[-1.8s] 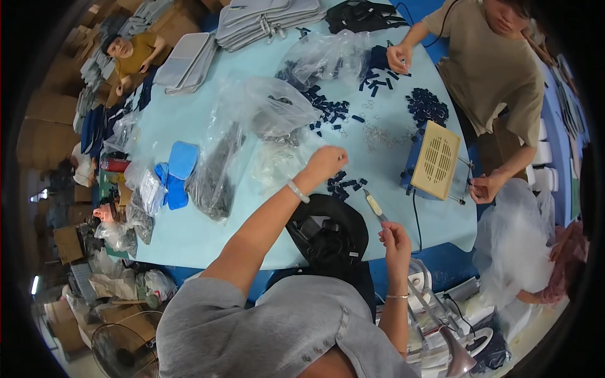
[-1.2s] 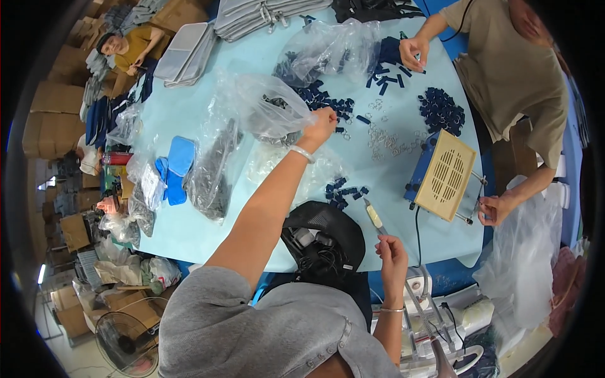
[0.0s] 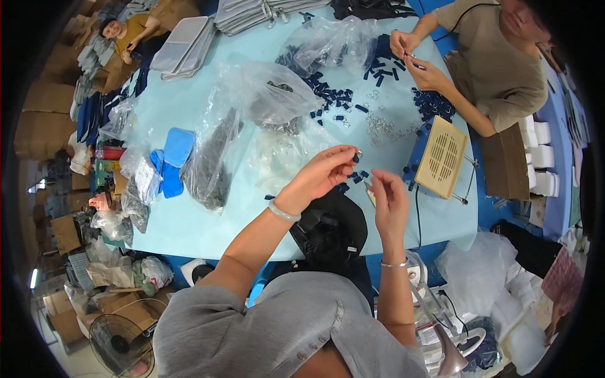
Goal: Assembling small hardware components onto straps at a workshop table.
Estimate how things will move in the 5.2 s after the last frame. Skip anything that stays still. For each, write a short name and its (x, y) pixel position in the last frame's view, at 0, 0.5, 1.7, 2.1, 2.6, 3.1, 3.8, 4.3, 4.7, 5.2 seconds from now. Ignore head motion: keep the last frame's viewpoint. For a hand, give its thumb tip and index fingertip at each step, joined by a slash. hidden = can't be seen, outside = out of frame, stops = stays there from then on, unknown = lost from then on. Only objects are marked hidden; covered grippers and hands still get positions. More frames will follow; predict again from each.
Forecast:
navy webbing strap with metal ring: (356, 157) (358, 186) (348, 184) (347, 180) (344, 179) (342, 184) (348, 172) (354, 173) (360, 174) (365, 173)
left hand: (350, 150)/(357, 152) (348, 179)/(350, 184) (340, 193)/(343, 181) (335, 188)/(339, 175) (336, 188)/(340, 176) (335, 184)/(334, 180) (340, 174)/(340, 168) (342, 178)/(346, 164) (345, 187)/(346, 179) (351, 196)/(353, 186)
right hand: (376, 181)/(373, 174) (362, 188)/(362, 183) (356, 188)/(354, 183) (352, 187)/(349, 182) (348, 186)/(354, 179) (348, 186)/(352, 185) (357, 176)/(356, 177) (369, 177)/(367, 171) (373, 173)/(371, 164) (371, 168)/(374, 161)

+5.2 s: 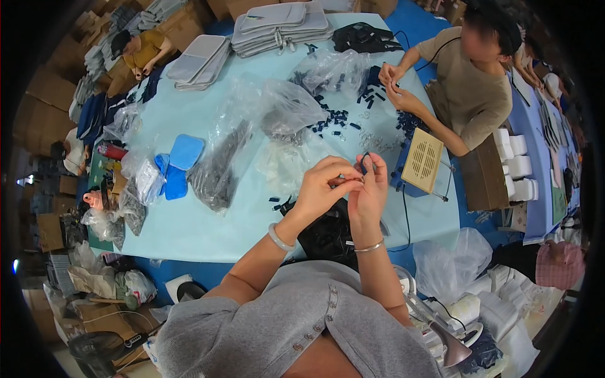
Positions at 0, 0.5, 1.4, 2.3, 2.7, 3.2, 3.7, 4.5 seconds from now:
navy webbing strap with metal ring: (364, 164) (356, 175) (341, 183) (340, 196) (340, 190) (340, 186) (339, 183) (344, 187)
left hand: (355, 181)/(356, 172) (337, 177)/(342, 165) (330, 181)/(334, 173) (332, 190)/(340, 185) (335, 190)/(343, 183) (334, 181)/(341, 171) (334, 182)/(340, 174) (336, 188)/(339, 180)
right hand: (369, 160)/(370, 155) (362, 165)/(359, 163) (347, 184)/(345, 182) (345, 196)/(344, 196) (346, 192)/(346, 192) (350, 187)/(348, 181) (345, 187)/(347, 181) (345, 191)/(350, 186)

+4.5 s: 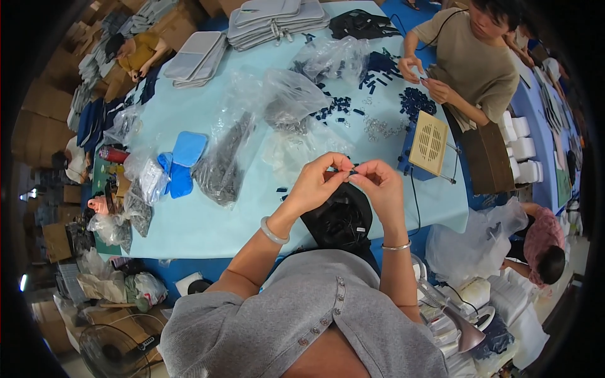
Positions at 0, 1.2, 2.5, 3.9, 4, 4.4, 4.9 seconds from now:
navy webbing strap with metal ring: (353, 172) (372, 177) (460, 174) (456, 175) (456, 176) (456, 177) (454, 172)
left hand: (345, 173)/(347, 165) (364, 175)/(366, 172) (380, 186)/(383, 184) (375, 184)/(378, 183) unknown
right hand: (355, 176)/(358, 171) (371, 181)/(376, 177) (462, 175)/(464, 175) (457, 176)/(459, 173) (458, 177)/(460, 174) (458, 178)/(459, 176) (456, 173)/(455, 174)

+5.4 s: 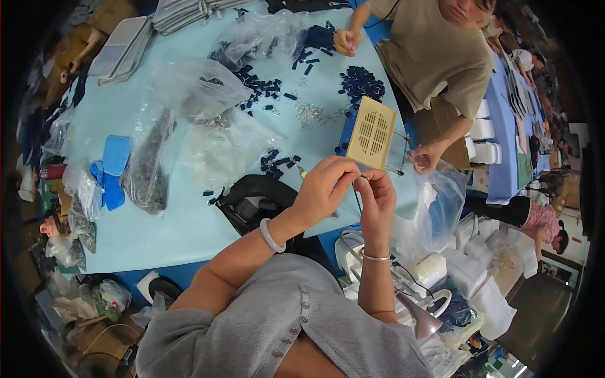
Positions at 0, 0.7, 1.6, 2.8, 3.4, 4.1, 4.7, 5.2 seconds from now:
navy webbing strap with metal ring: (362, 177) (340, 176) hidden hidden hidden hidden hidden hidden
navy webbing strap with metal ring: hidden hidden hidden (272, 153) (276, 160) stops
left hand: (355, 174)/(355, 167) (332, 167)/(332, 169) (255, 183)/(257, 177) (258, 154)/(264, 149) (266, 168)/(270, 158) (269, 174)/(270, 159) (273, 172)/(275, 161) (270, 169)/(267, 168)
right hand: (360, 178)/(363, 175) (343, 181)/(344, 178) (281, 137)/(283, 135) (274, 162)/(275, 150) (282, 165)/(278, 158) (284, 171)/(279, 164) (285, 171)/(287, 165) (280, 168)/(282, 164)

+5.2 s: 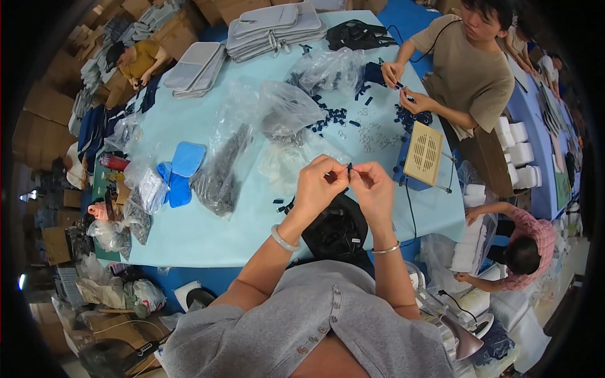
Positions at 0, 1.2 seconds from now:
navy webbing strap with metal ring: (350, 168) (298, 181)
left hand: (345, 172)/(342, 171) (292, 189)/(290, 189)
right hand: (353, 172)/(354, 169) (304, 182)/(303, 177)

